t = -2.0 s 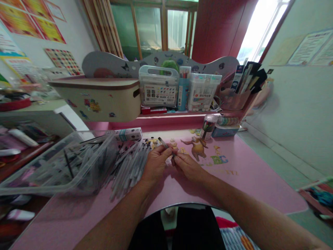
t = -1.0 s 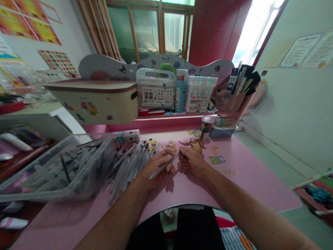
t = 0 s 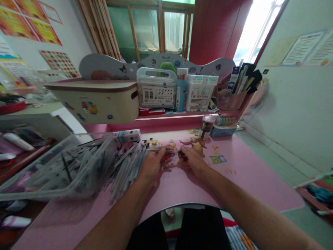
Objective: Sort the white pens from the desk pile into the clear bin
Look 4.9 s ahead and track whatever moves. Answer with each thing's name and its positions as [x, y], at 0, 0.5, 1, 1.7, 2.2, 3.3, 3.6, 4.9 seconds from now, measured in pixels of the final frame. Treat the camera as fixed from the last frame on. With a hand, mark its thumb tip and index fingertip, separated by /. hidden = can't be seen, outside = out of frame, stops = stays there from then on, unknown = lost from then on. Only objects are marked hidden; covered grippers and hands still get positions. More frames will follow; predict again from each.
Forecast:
translucent white pen: [165, 151] [166, 151] [165, 151] [164, 151] [158, 151] [166, 161] [165, 163] [64, 142]
left hand: [167, 147]/[170, 148] [167, 147]/[169, 149] [167, 147]/[170, 149] [166, 146]/[167, 149] [150, 141]/[155, 145] [172, 155]/[175, 154] [173, 160]/[174, 158] [79, 142]/[77, 140]
right hand: [180, 147]/[182, 155] [177, 149]/[180, 157] [177, 151]/[179, 153] [177, 150]/[181, 157] [178, 164]/[178, 161] [175, 160]/[169, 160] [168, 164]/[165, 164] [177, 161]/[174, 161]

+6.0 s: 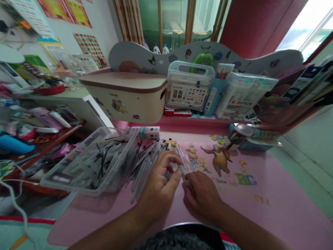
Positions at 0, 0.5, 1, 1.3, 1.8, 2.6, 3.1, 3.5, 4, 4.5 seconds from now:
translucent white pen: [180, 172] [182, 155] [184, 158] [185, 158] [178, 170] [183, 157] stops

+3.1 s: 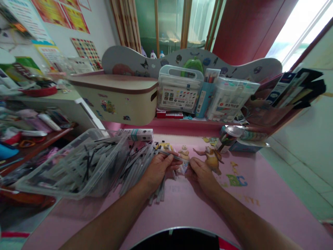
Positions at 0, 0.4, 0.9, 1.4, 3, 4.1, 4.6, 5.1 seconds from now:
translucent white pen: [174, 157] [174, 157] [173, 158] [174, 158] [176, 161] [177, 180] [131, 141] hidden
left hand: [176, 154]/[177, 156] [176, 154]/[177, 156] [176, 154]/[176, 156] [176, 155]/[177, 156] [182, 161]/[182, 165] [179, 165]/[182, 164] [141, 152]/[142, 150] unknown
right hand: [188, 161]/[190, 167] [188, 162]/[189, 167] [190, 161]/[188, 163] [189, 160]/[188, 171] [186, 174]/[188, 176] unknown

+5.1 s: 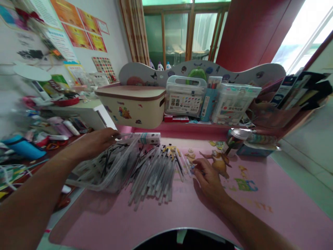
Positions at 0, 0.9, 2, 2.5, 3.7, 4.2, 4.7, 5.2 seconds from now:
translucent white pen: hidden hidden [187, 159] [188, 165] [187, 166] [185, 162] [187, 184] [183, 165]
right hand: [198, 171]/[193, 164] [198, 172]/[192, 167] [195, 168]/[191, 167] [192, 176]/[190, 176] [194, 176]/[190, 177] [190, 176]/[186, 176] [200, 172]/[198, 171] [200, 162]/[203, 176]

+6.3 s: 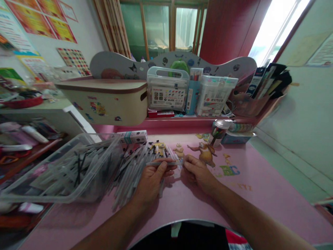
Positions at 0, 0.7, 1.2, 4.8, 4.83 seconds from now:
translucent white pen: [164, 163] [164, 163] [154, 159] hidden hidden
left hand: [169, 161]/[172, 161] [169, 160]/[172, 161] [159, 154]/[163, 158] unknown

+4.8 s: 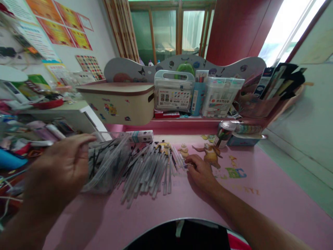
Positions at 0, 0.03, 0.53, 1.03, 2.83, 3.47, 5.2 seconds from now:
bunch of white pens: [150, 172] [150, 172] [152, 171] [157, 173] [158, 177] stops
right hand: [191, 167]/[185, 164] [191, 167]/[185, 164] [179, 176]/[173, 161] [178, 179]/[172, 166] [179, 181]/[176, 163] stops

